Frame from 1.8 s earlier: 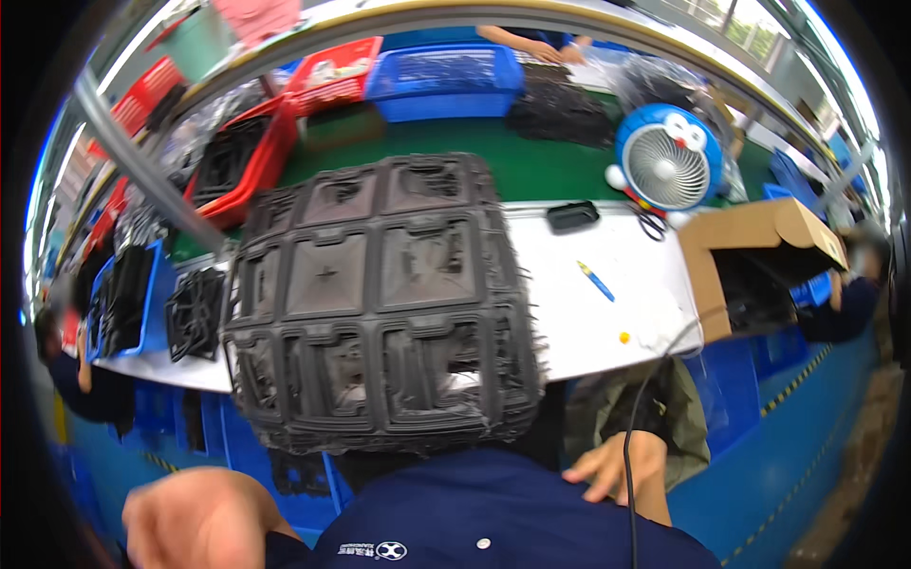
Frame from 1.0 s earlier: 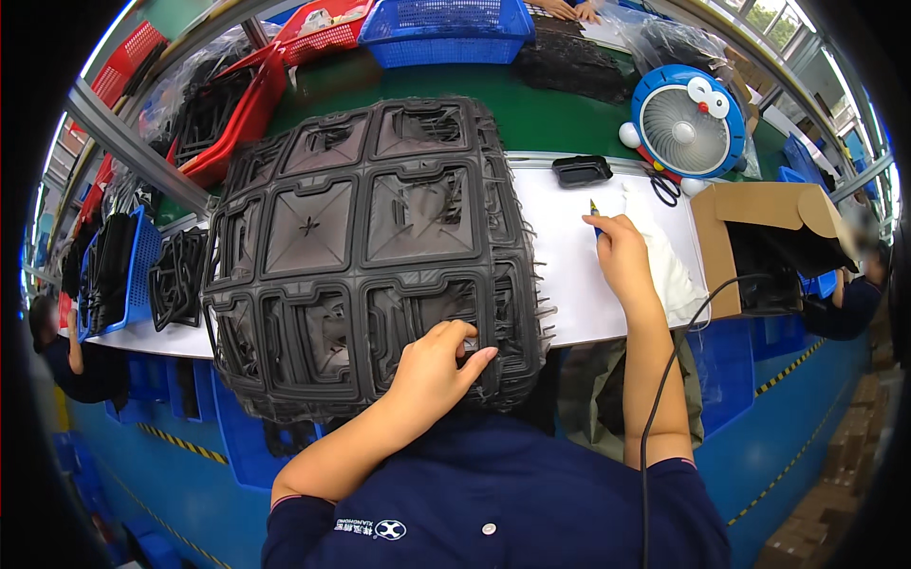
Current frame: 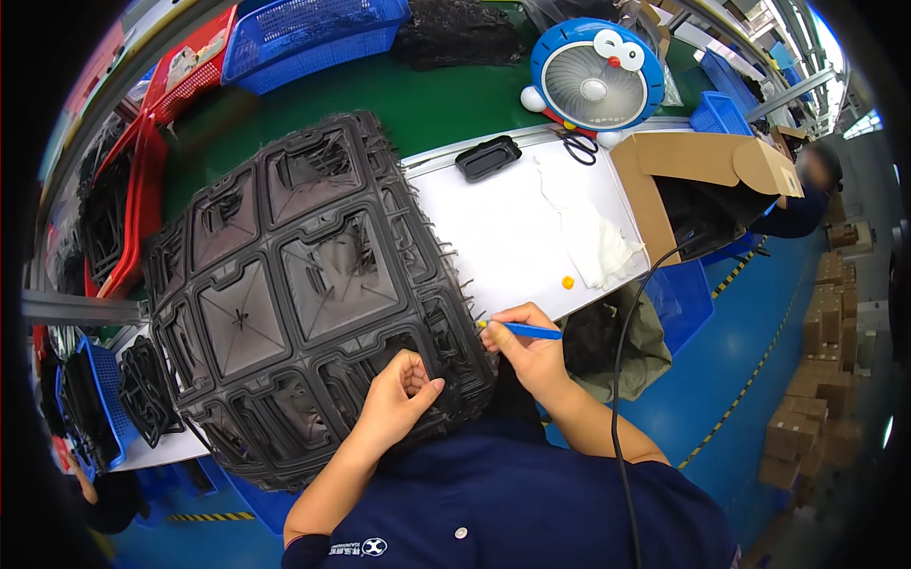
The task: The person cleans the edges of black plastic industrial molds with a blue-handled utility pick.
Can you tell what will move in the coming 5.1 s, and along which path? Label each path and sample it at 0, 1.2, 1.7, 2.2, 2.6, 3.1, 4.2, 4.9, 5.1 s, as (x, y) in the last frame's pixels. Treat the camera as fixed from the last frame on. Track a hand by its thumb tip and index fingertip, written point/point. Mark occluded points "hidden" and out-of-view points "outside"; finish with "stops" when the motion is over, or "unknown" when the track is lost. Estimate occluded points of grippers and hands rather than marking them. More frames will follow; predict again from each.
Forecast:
blue-handled utility pick: (522, 330) (481, 366) (475, 366) (473, 352) (488, 343) (533, 175) (669, 198) (607, 219) (494, 218)
bunch of black rubber gasket frames: (379, 367) (379, 367) (378, 375) (379, 383) (152, 431) (386, 326) (355, 315) (364, 320) (375, 306)
left hand: (442, 382)/(430, 378) (435, 372)/(430, 369) (438, 372)/(432, 370) (425, 386)/(415, 386) (93, 433)/(80, 375) (382, 265)/(384, 257) (373, 258)/(362, 255) (372, 261)/(369, 264) (386, 260)/(383, 258)
right hand: (494, 327)/(496, 319) (452, 365)/(447, 349) (443, 363)/(443, 356) (452, 346)/(460, 348) (465, 342)/(472, 347) (509, 178)/(508, 174) (642, 202)/(648, 201) (560, 222)/(568, 202) (452, 241)/(439, 225)

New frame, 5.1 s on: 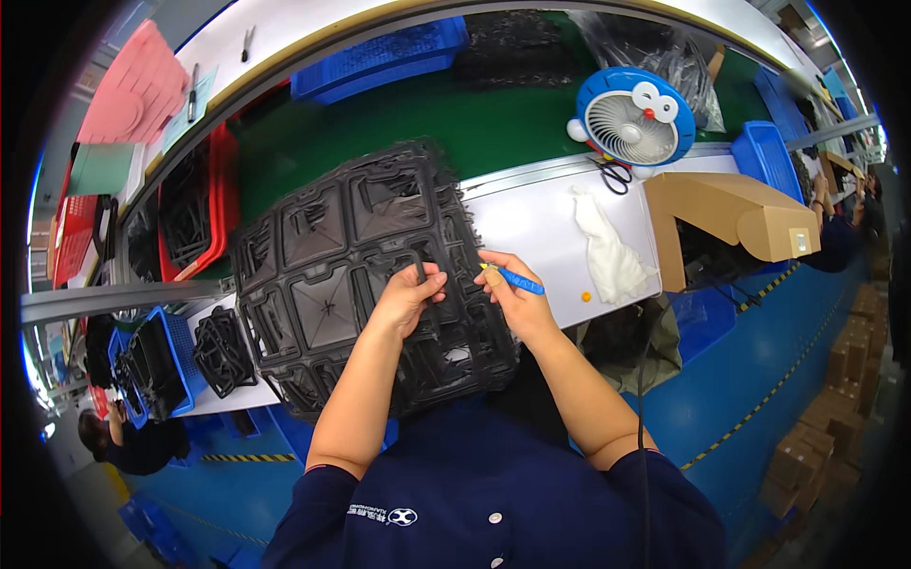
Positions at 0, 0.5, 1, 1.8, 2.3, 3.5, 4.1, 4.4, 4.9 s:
blue-handled utility pick: (515, 279) (486, 261) (486, 261) (499, 251) (499, 202) (469, 180) (480, 176) (456, 178) (388, 198)
bunch of black rubber gasket frames: (430, 302) (426, 300) (427, 300) (371, 295) (347, 291) (401, 211) (261, 273) (227, 294) (329, 246)
left hand: (442, 275)/(440, 271) (441, 277)/(439, 274) (445, 277)/(443, 275) (345, 296)/(351, 287) (339, 265)/(350, 249) (437, 201)/(432, 200) (200, 272)/(209, 258) (256, 247)/(260, 234) (366, 225)/(361, 219)
right hand: (491, 271)/(483, 255) (459, 264)/(460, 263) (458, 269)/(461, 265) (482, 252)/(487, 252) (466, 209)/(471, 205) (443, 184)/(446, 184) (474, 175)/(480, 173) (435, 176)/(438, 173) (366, 205)/(369, 204)

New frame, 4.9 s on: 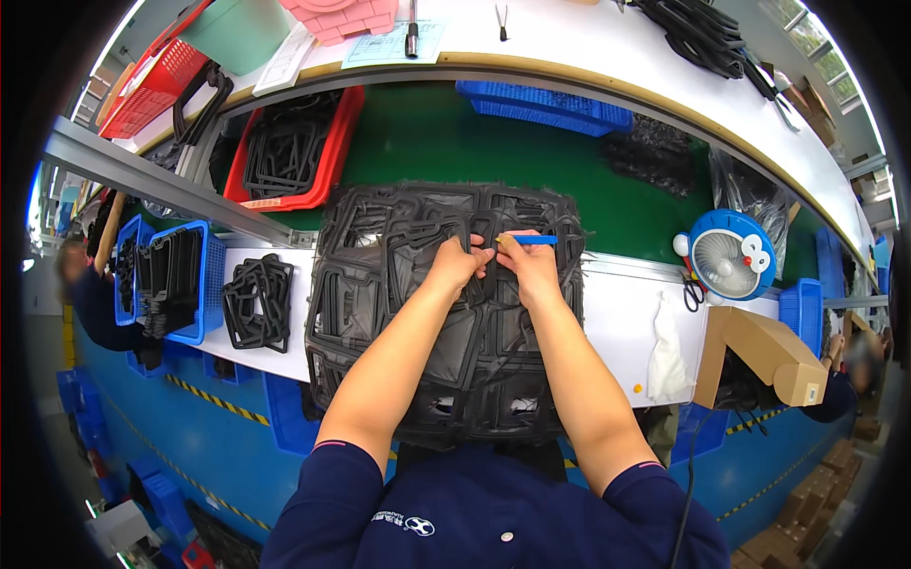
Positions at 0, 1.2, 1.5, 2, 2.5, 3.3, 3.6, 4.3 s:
blue-handled utility pick: (528, 239) (477, 248) (475, 241) (464, 238) (452, 232) (533, 337) (529, 339) (553, 337)
bunch of black rubber gasket frames: (441, 253) (359, 235) (384, 235) (375, 237) (340, 250) (429, 330) (439, 326) (253, 329)
left hand: (492, 252)/(484, 243) (405, 242)/(404, 232) (432, 250)/(427, 243) (428, 243)/(419, 235) (366, 242)/(369, 235) (473, 354)/(474, 345) (486, 351)/(482, 342) (208, 313)/(216, 302)
right hand: (505, 236)/(506, 235) (451, 248)/(456, 245) (452, 232)/(453, 232) (439, 231)/(443, 229) (437, 231)/(445, 232) (506, 332)/(507, 329) (505, 332)/(506, 331) (539, 332)/(544, 332)

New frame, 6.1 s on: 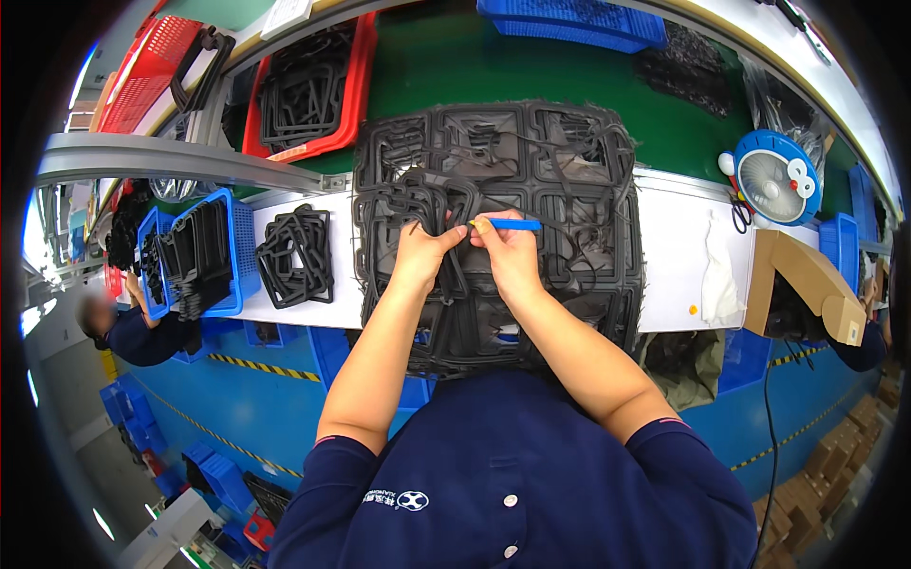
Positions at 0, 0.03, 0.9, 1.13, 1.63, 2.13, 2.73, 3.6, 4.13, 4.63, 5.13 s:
blue-handled utility pick: (508, 223) (508, 223) (569, 242) (565, 265) (605, 285) (629, 302) (593, 303) (667, 273) (612, 248) (614, 258) (684, 251)
bunch of black rubber gasket frames: (434, 220) (433, 220) (294, 238) (376, 138) (424, 72) (448, 70) stops
pair of black rubber gasket frames: (475, 258) (475, 258) (475, 258) (475, 258) (475, 258) (475, 258) (536, 307) (329, 275) (554, 263) (561, 268) (478, 249)
tangle of black rubber trim scraps: hidden hidden (527, 195) (525, 214) (576, 220) (576, 220) (576, 220) (595, 240) (587, 197) (587, 197) (602, 220)
left hand: (466, 230)/(453, 214) (465, 230)/(452, 214) (248, 215)/(264, 211) (335, 108)/(343, 112) (451, 58)/(424, 61) (511, 263)/(509, 258) (546, 311)/(541, 301) (276, 286)/(289, 265) (559, 267)/(560, 256) (576, 270)/(568, 269) (388, 219)/(424, 213)
right hand: (480, 218)/(481, 217) (479, 218)/(480, 218) (544, 242)/(549, 243) (541, 266)/(544, 267) (581, 286)/(581, 285) (608, 300)/(605, 298) (567, 300)/(565, 297) (653, 267)/(655, 269) (585, 250)/(585, 248) (586, 257)/(587, 257) (671, 242)/(673, 246)

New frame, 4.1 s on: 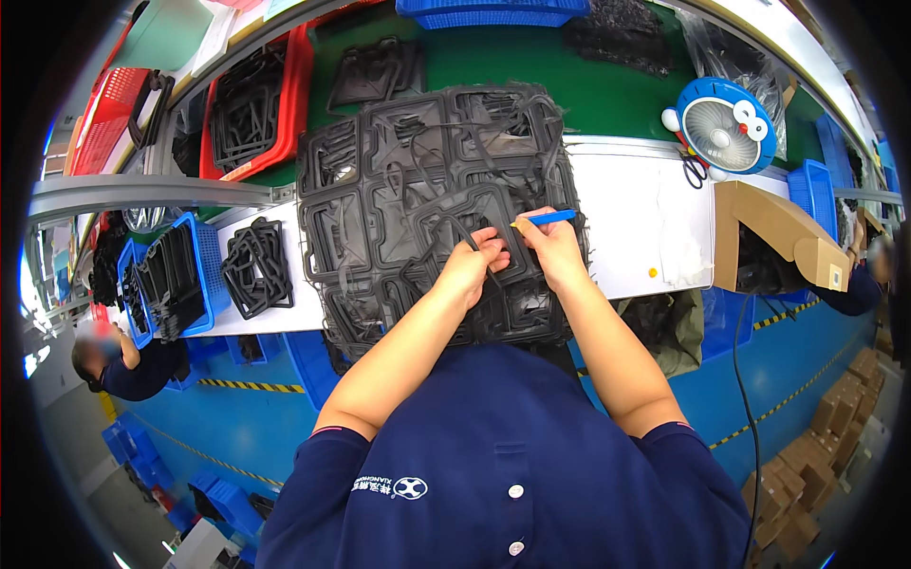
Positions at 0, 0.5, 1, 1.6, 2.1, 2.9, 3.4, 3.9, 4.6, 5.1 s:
blue-handled utility pick: (547, 218) (548, 226) (628, 211) (583, 227) (675, 294) (642, 261) (613, 278) (709, 351) (662, 297) (650, 286)
small yellow cap: (652, 272) (652, 272) (652, 272) (652, 272) (652, 272) (652, 272) (652, 272) (650, 267) (645, 258) (672, 212)
pair of black rubber gasket frames: (467, 235) (462, 237) (377, 233) (309, 65) (273, 58) (249, 101) stops
tangle of black rubber trim scraps: (512, 171) (512, 171) (537, 193) (546, 198) (589, 236) (577, 213) (558, 233) (665, 332) (651, 320) (651, 320)
left hand: (497, 244)/(499, 234) (511, 243)/(504, 245) (304, 216)/(336, 206) (316, 54)/(300, 62) (326, 41)/(308, 43) (458, 129)/(467, 111) (536, 250)/(546, 242) (637, 279)/(649, 274) (632, 256)/(636, 251) (661, 218)/(665, 210)
right hand: (518, 223)/(519, 222) (517, 229)/(520, 229) (612, 204)/(615, 208) (563, 223)/(568, 220) (662, 281)/(663, 284) (617, 256)/(617, 255) (594, 281)/(595, 277) (693, 344)/(695, 346) (651, 283)/(645, 286) (645, 279)/(631, 280)

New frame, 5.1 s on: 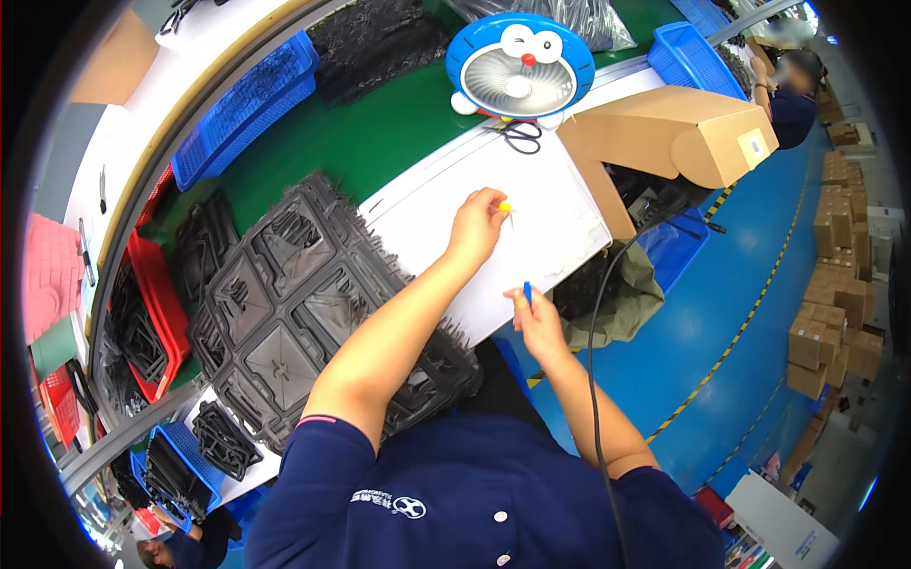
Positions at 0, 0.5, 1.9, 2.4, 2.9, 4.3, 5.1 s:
blue-handled utility pick: (528, 294) (546, 315) (460, 356) (458, 354) (471, 336) (376, 392) (408, 271)
small yellow cap: (505, 208) (549, 193) stops
black rubber gasket frame: hidden hidden (394, 388) (398, 389) (364, 413) (343, 445) (322, 336)
left hand: (505, 216)/(504, 205) (544, 201)/(551, 191) (428, 376)/(425, 372) (430, 374)/(429, 371) (368, 425)/(368, 412) (366, 419)/(367, 416) (344, 319)/(352, 305)
right hand: (516, 293)/(507, 298) (534, 310)/(528, 310) (436, 367)/(439, 361) (434, 364)/(439, 359) (453, 339)/(458, 336) (363, 407)/(368, 402) (386, 282)/(392, 276)

